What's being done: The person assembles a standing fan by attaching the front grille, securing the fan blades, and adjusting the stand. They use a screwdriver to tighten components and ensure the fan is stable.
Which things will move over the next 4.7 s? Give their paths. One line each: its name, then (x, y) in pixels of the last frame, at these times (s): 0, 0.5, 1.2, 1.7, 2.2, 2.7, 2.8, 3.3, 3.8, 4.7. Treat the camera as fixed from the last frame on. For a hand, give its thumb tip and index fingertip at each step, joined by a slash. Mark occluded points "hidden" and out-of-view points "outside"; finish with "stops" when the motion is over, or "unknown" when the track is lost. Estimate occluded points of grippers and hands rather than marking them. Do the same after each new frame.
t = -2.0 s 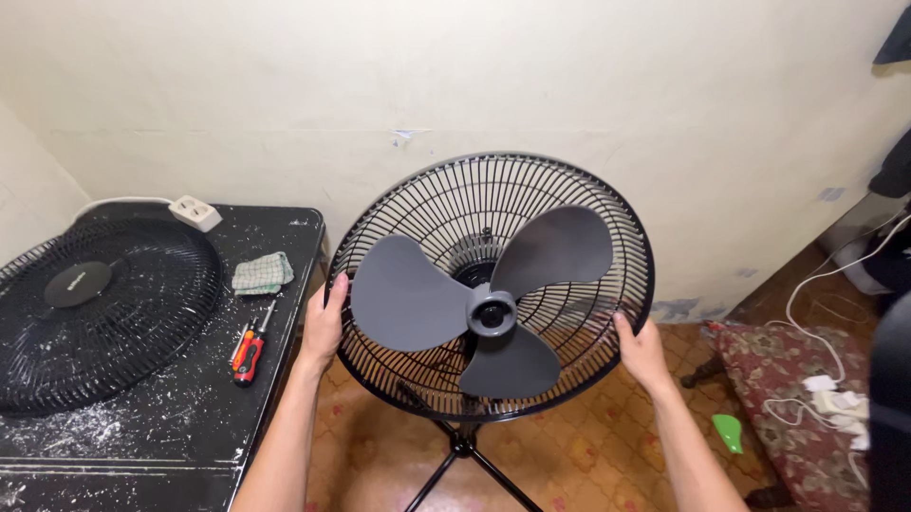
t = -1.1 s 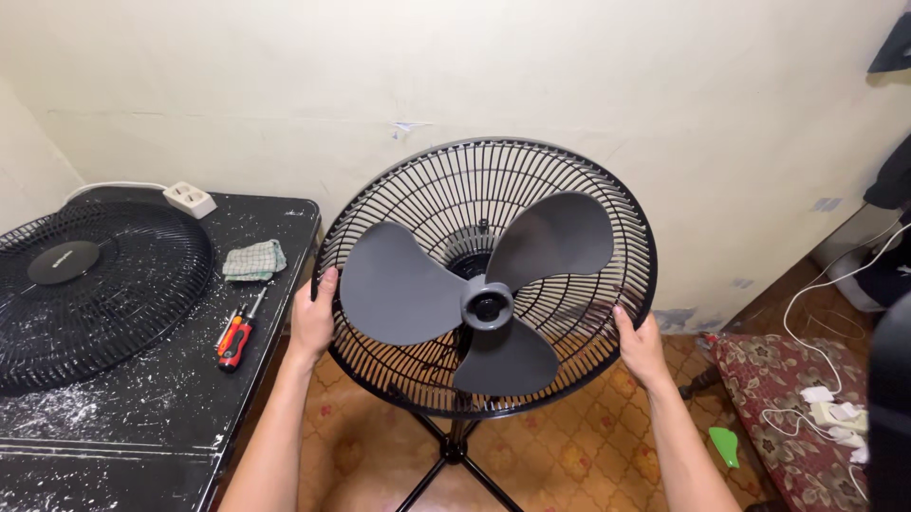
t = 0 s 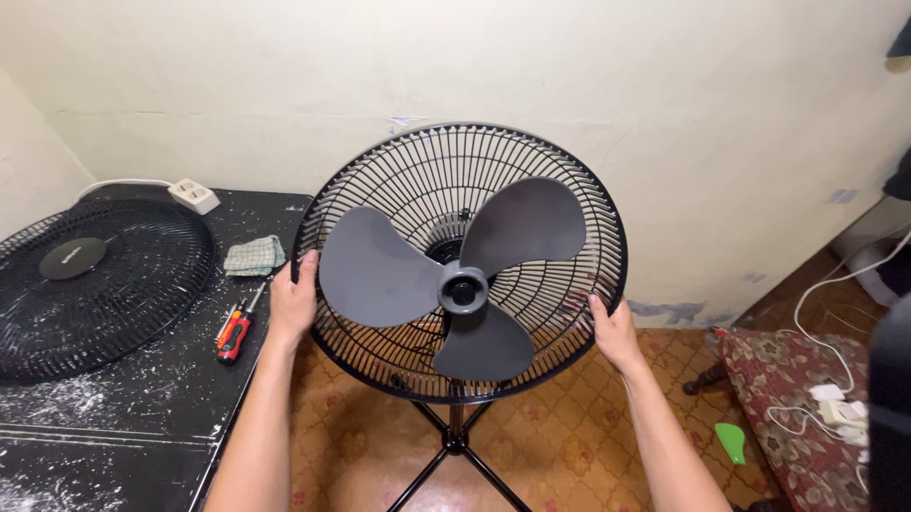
left hand: (311, 251)/(319, 259) (315, 258)/(326, 263) (336, 263)/(291, 233) (354, 267)/(356, 257) (357, 268)/(354, 256) (350, 256)/(305, 221) (346, 256)/(294, 229) (464, 305)/(471, 280) (474, 298)/(461, 275) (477, 286)/(458, 270)
right hand: (593, 295)/(593, 285) (606, 296)/(604, 285) (509, 329)/(510, 319) (468, 293)/(485, 270) (485, 297)/(486, 269) (514, 270)/(535, 253) (548, 244)/(572, 215) (571, 218)/(585, 187) (577, 219)/(594, 215) (581, 242)/(591, 241)

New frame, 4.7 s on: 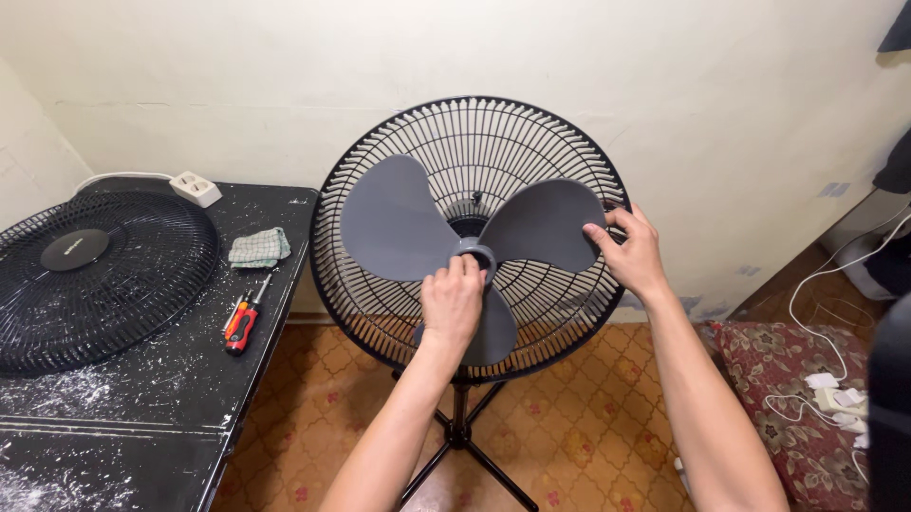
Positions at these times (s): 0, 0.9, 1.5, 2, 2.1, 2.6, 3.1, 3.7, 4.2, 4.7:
black standing fan with rear grille: (471, 239) (477, 240) (484, 243) (488, 246) (489, 246) (490, 247) (486, 247) (477, 245) (479, 237) (480, 237)
gray three-blade fan propeller: (473, 262) (478, 265) (483, 267) (493, 268) (494, 268) (492, 271) (485, 270) (476, 274) (480, 268) (483, 267)
black blade locking nut: (473, 265) (477, 267) (483, 271) (493, 272) (494, 272) (492, 275) (485, 275) (477, 278) (480, 270) (483, 270)
left hand: (484, 272)/(465, 257) (395, 241)/(378, 235) (372, 241)/(355, 224) (381, 247)/(361, 221) (381, 248)/(360, 221) (380, 243)/(357, 221) (376, 234)/(354, 212) (330, 279)/(296, 256) (401, 348)/(401, 332) (351, 316)/(346, 300)
right hand: (587, 227)/(597, 226) (589, 224)/(607, 208) (504, 290)/(494, 270) (503, 291)/(492, 262) (495, 287)/(496, 261) (494, 288)/(496, 264) (479, 285)/(486, 267) (474, 288)/(490, 268) (477, 282)/(495, 266) (481, 283)/(482, 260)

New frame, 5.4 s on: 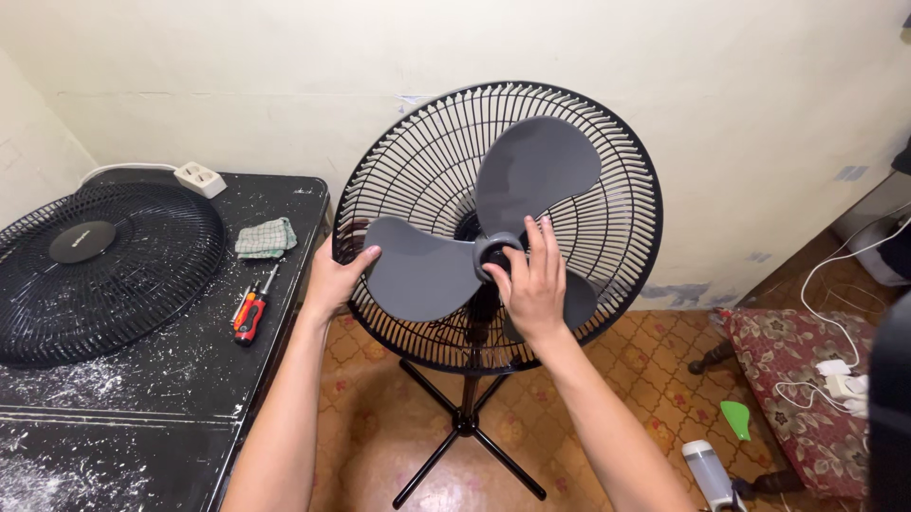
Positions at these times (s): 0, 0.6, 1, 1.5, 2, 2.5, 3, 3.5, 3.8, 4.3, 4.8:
left hand: (378, 250)/(373, 229) (477, 296)/(472, 230) (479, 286)/(479, 226) (481, 285)/(479, 232) stops
right hand: (486, 266)/(508, 251) (504, 276)/(495, 248) (502, 276)/(493, 247) (484, 263)/(512, 260) (500, 275)/(510, 251) (503, 282)/(487, 256) (487, 267)/(504, 249) (485, 266)/(506, 256) (501, 273)/(493, 249) (506, 277)/(492, 249) (488, 265)/(514, 258)

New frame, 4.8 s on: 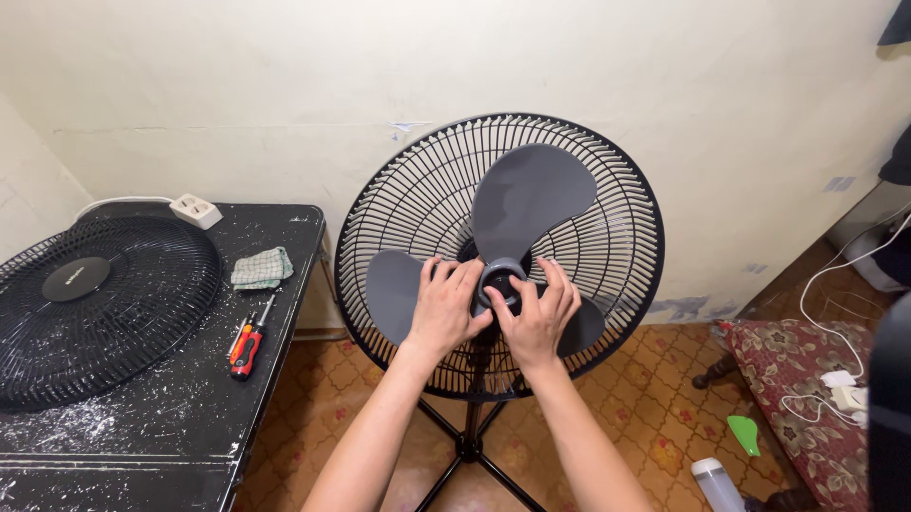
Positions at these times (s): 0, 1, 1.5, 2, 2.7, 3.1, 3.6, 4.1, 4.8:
right hand: (490, 290)/(516, 282) (534, 315)/(504, 289) (519, 305)/(494, 280) (493, 304)/(498, 279) (489, 297)/(508, 275) (501, 316)/(490, 291) (505, 303)/(488, 275) (479, 290)/(508, 283) (504, 302)/(488, 273)

